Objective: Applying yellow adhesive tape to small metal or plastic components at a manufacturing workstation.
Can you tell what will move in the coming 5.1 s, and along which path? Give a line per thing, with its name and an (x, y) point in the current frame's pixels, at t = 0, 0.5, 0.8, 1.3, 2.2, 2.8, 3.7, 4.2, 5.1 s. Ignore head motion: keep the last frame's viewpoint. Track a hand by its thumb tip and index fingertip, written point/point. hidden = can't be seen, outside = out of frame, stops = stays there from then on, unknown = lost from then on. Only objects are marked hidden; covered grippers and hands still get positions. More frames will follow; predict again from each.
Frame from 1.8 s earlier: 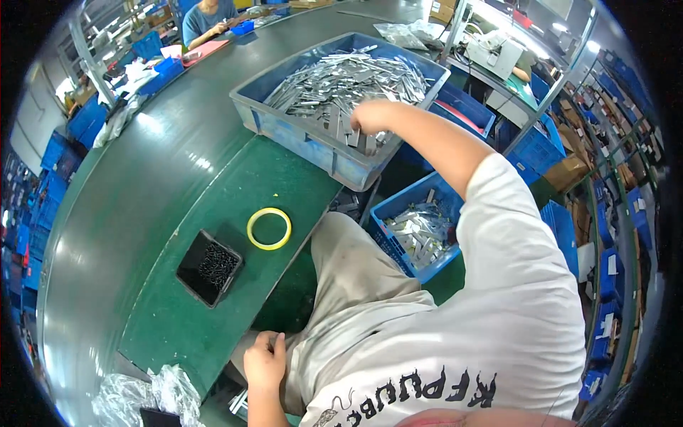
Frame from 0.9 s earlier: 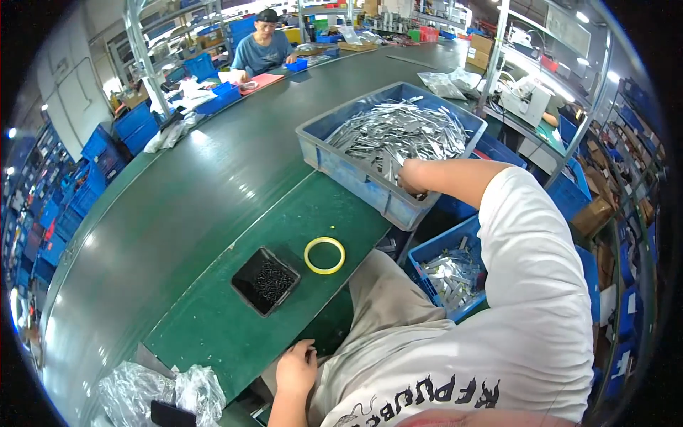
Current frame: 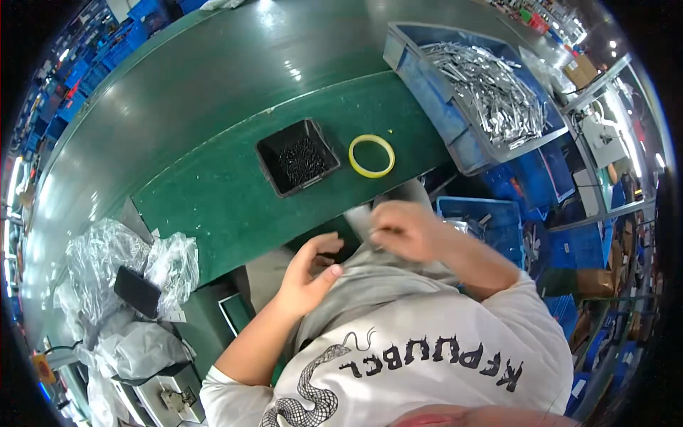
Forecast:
yellow tape roll: (371, 156) (371, 158) (355, 205) (346, 239) (350, 241) (346, 243) (342, 245) (346, 244) (341, 249)
flat metal strip: (360, 222) (301, 262) (299, 256) (305, 275) (320, 274) (305, 274) (295, 272) (309, 271) (312, 279)
left hand: (339, 266)/(336, 252) (299, 242)/(308, 243) (321, 255)/(312, 250) (335, 269)/(322, 257) (335, 273)/(332, 263) (326, 267)/(320, 260) (315, 263)/(311, 257) (317, 266)/(314, 262) (316, 274)/(314, 268)
right hand: (378, 234)/(384, 229) (367, 179)/(371, 170) (366, 230)/(362, 224) (361, 267)/(355, 263) (358, 270)/(355, 267) (357, 272)/(353, 267) (354, 276)/(347, 270) (354, 274)/(349, 269) (352, 280)/(348, 273)

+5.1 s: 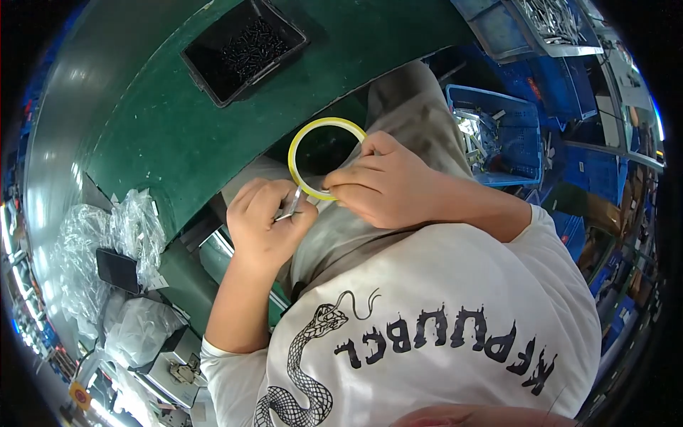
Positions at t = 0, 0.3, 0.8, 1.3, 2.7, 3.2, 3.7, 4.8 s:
yellow tape roll: (328, 158) (329, 152) (334, 147) (323, 183) (333, 184) (341, 175) (348, 167) (330, 160)
flat metal strip: (291, 206) (300, 208) (305, 204) (284, 187) (312, 190) (315, 191) (305, 179) (299, 172)
left hand: (297, 197)/(291, 192) (305, 203)/(301, 195) (319, 214)/(317, 204) (309, 197)/(306, 199) (322, 191)/(320, 194) (324, 195)/(322, 194) (324, 191)/(303, 165) (317, 183)/(301, 171)
right hand: (348, 197)/(341, 191) (347, 191)/(337, 182) (345, 188)/(326, 182) (340, 195)/(332, 189) (337, 189)/(354, 186) (336, 191)/(353, 182) (339, 188)/(327, 159) (350, 172)/(325, 155)

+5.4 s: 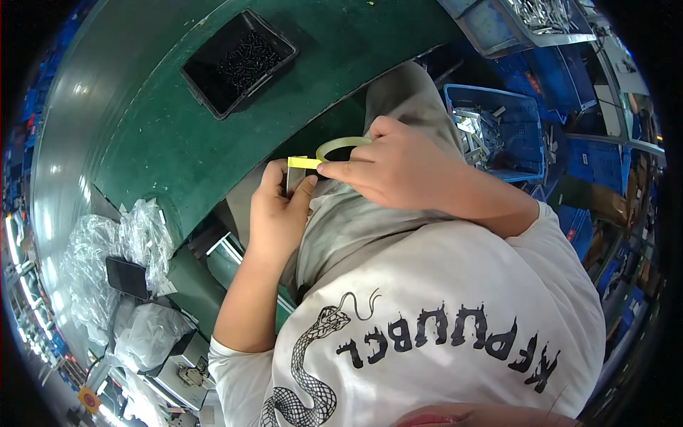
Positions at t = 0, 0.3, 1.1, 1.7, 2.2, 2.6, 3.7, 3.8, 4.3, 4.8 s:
yellow tape roll: (346, 152) (347, 154) (352, 154) (352, 152) (348, 148) (351, 144) (295, 78) (277, 43) (312, 38) (337, 36)
flat metal strip: (296, 179) (297, 178) (296, 180) (294, 179) (293, 176) (289, 182) (293, 157) (274, 127) (262, 87) (276, 187)
left hand: (313, 179)/(301, 171) (312, 179)/(303, 170) (314, 181)/(302, 171) (306, 183)/(293, 164) (294, 172)/(304, 171) (281, 171)/(298, 167) (270, 92)/(280, 113) (253, 52)/(264, 77) (241, 25)/(250, 45) (214, 124)/(251, 148)
right hand: (354, 182)/(328, 170) (354, 189)/(327, 174) (356, 181)/(332, 165) (356, 178)/(328, 162) (354, 179)/(325, 164) (356, 174)/(325, 160) (348, 84)/(313, 81) (326, 49)/(298, 46) (305, 23)/(287, 23) (364, 108)/(347, 88)

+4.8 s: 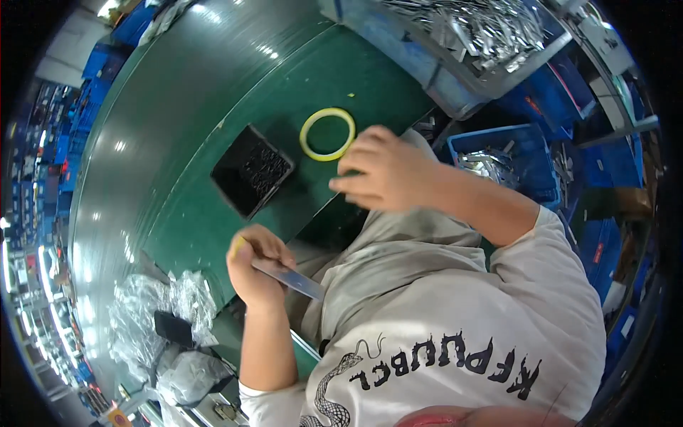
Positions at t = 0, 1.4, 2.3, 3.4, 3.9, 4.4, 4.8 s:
yellow tape roll: (328, 135) (328, 135) (328, 135) (328, 136) (341, 219) (344, 185) (348, 179)
flat metal strip: hidden hidden hidden (305, 257) (306, 259) (298, 237) (323, 240)
left hand: (238, 236)/(266, 250) (330, 262)/(320, 266) (330, 263)/(326, 254) (308, 252)/(314, 256) (293, 252)/(302, 249) (278, 260)/(282, 258) (289, 262)/(291, 246)
right hand: (351, 202)/(335, 188) (471, 29)/(472, 26) outside (332, 160)/(334, 151) (356, 228)/(367, 222) (346, 201)/(349, 197) (343, 206)/(354, 197)

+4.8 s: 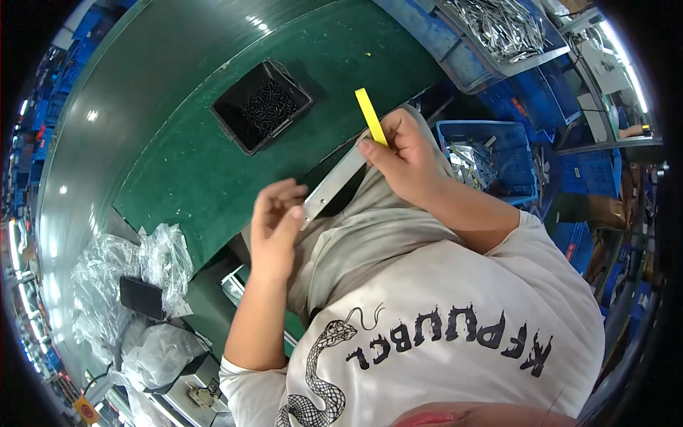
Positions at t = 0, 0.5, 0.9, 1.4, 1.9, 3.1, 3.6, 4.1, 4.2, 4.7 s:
yellow tape roll: (372, 120) (335, 164) (344, 188) (342, 188) (341, 194) (339, 183) (329, 186) (335, 177) (334, 179) (333, 183)
flat metal strip: (335, 181) (326, 214) (309, 226) (310, 226) (304, 213) (308, 233) (299, 210) (303, 215) (304, 218) (318, 240)
left hand: (292, 205)/(293, 190) (335, 214)/(338, 218) (316, 204)/(319, 202) (315, 204)/(322, 203) (309, 197)/(319, 214) (325, 211)/(307, 206) (298, 199)/(305, 194) (292, 203)/(308, 200) (294, 207)/(309, 201) (295, 203)/(311, 213)
right hand: (361, 148)/(374, 140) (342, 197)/(352, 182) (351, 208)/(360, 191) (350, 211)/(357, 193) (350, 219)/(356, 201) (344, 209)/(340, 189) (342, 212)/(336, 192) (346, 205)/(340, 184) (344, 206)/(340, 185) (342, 207)/(330, 186)

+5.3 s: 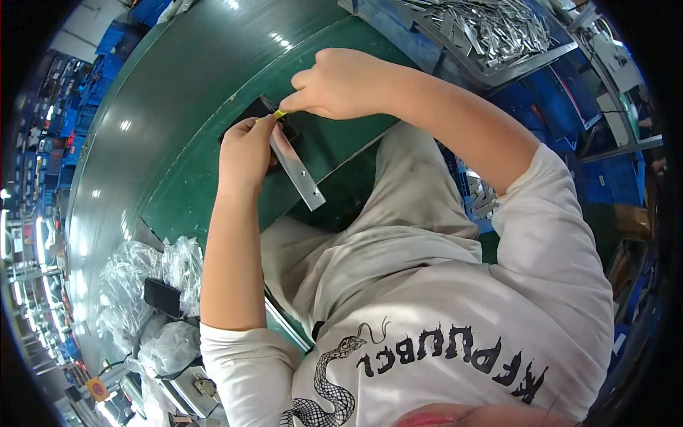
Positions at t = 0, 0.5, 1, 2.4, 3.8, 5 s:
yellow tape roll: (286, 111) (302, 105) (341, 108) stops
flat metal strip: (296, 167) (284, 159) (324, 213) hidden hidden hidden
left hand: (269, 115)/(279, 126) (255, 115)/(266, 125) (306, 190)/(329, 183) (323, 231)/(315, 232) (300, 229)/(300, 226) (328, 229)/(329, 224)
right hand: (309, 106)/(289, 106) (322, 113)/(307, 113) (349, 230)/(338, 210) (453, 48)/(464, 41) (431, 5)/(439, 2) (440, 11)/(445, 9)

